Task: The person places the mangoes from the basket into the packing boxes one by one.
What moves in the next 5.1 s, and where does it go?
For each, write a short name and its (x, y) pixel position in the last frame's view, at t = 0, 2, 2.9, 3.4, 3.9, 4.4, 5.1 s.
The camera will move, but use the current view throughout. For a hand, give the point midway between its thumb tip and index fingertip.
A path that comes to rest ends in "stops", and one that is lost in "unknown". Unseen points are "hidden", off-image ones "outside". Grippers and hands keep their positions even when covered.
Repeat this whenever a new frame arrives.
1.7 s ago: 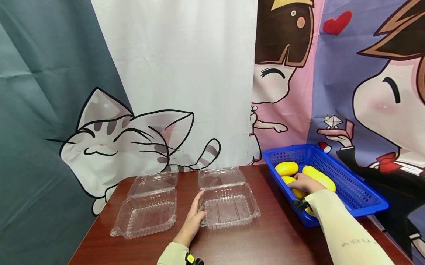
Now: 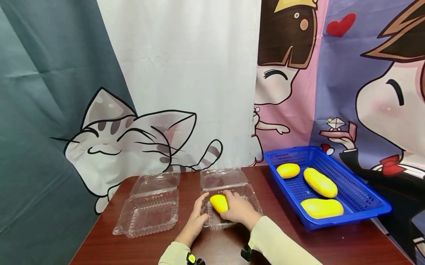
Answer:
large yellow mango: (322, 208) hidden (241, 191) (234, 202) (239, 210) stops

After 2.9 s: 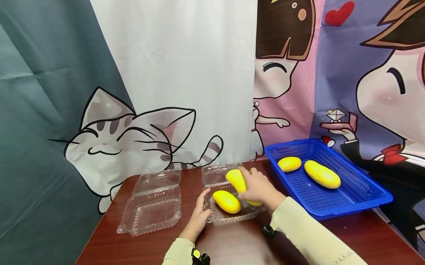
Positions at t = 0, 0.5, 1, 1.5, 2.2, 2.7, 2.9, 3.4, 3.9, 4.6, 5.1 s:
yellow mango: (226, 202) (226, 202) (226, 202) (226, 202) (226, 202) (226, 202) (226, 202) (226, 202) (223, 199) (216, 189) (217, 187)
large yellow mango: (242, 186) (236, 198) (241, 206) (241, 206) (241, 206) (241, 206) (241, 206) (241, 206) (240, 194) (233, 184) (234, 182)
clear plastic clamshell box: (231, 196) (231, 196) (231, 196) (233, 197) (234, 203) (234, 199) (234, 200) (235, 203) (234, 195) (227, 184) (228, 182)
left hand: (211, 201) (211, 202) (210, 201) (209, 199) (207, 195) (206, 193) (205, 190) (201, 186) (206, 191) (202, 190) (204, 193)
right hand: (240, 183) (234, 196) (240, 183) (260, 184) (254, 188) (255, 187) (255, 183) (260, 173) (254, 183) stops

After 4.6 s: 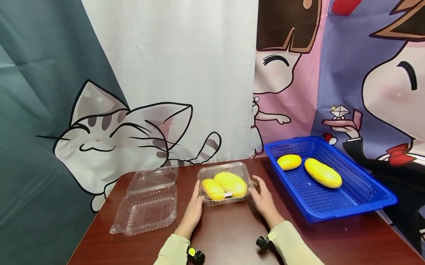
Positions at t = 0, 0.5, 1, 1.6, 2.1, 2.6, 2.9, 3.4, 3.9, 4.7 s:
yellow mango: (213, 189) (214, 186) (214, 186) (214, 186) (227, 180) (235, 178) stops
large yellow mango: (230, 184) (232, 181) (232, 181) (231, 179) (244, 175) (251, 173) stops
clear plastic clamshell box: (225, 183) (226, 181) (226, 181) (226, 180) (239, 176) (246, 173) stops
clear plastic clamshell box: (149, 202) (149, 202) (149, 202) (149, 202) (149, 202) (149, 202) (149, 202) (154, 203) (165, 202) (192, 199)
left hand: (199, 189) (201, 192) (201, 190) (197, 188) (199, 186) (132, 174) (100, 194) (123, 196) (134, 197) (164, 191)
right hand: (251, 183) (251, 185) (253, 184) (221, 192) (231, 188) (247, 178) (252, 177) (257, 176) stops

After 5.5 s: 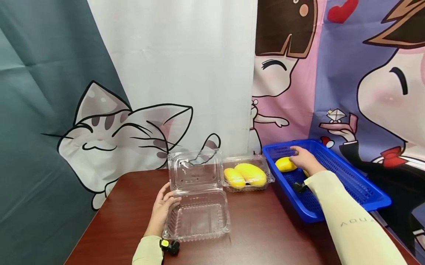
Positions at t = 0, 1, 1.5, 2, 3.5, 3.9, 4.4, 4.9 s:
yellow mango: (286, 164) (285, 170) (279, 151) (242, 154) (202, 222) stops
clear plastic clamshell box: (197, 200) (211, 202) (216, 201) stops
left hand: (170, 191) (184, 191) stops
right hand: (291, 154) (287, 171) (281, 152) (242, 156) (199, 226) (208, 208) (295, 153) (314, 174)

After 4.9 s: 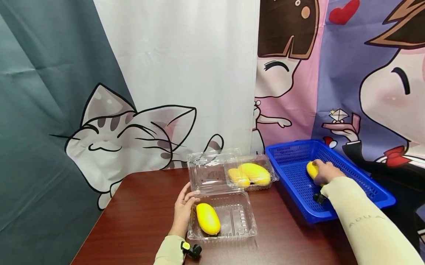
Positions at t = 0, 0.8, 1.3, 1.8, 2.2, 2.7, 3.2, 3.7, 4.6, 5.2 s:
large yellow mango: (315, 172) (297, 153) (259, 157) (248, 170) (236, 190) (230, 206) (226, 215) (226, 215) (230, 216) (230, 216)
right hand: (318, 174) (299, 147) (265, 152) (255, 167) (241, 186) (231, 200) (227, 205) (228, 204) (243, 177) (249, 174)

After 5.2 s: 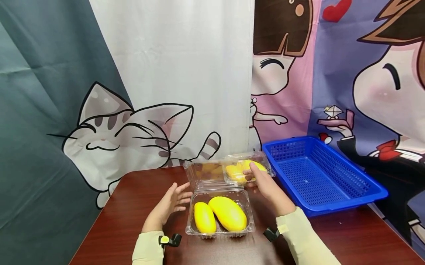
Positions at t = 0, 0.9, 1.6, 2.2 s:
yellow mango: (205, 219) (183, 204) (182, 192) (182, 190)
large yellow mango: (228, 213) (204, 198) (202, 188) (202, 184)
clear plastic clamshell box: (218, 202) (195, 196) (194, 186) (194, 183)
left hand: (183, 185) (168, 199) unknown
right hand: (246, 171) (219, 193) (217, 188) (217, 187)

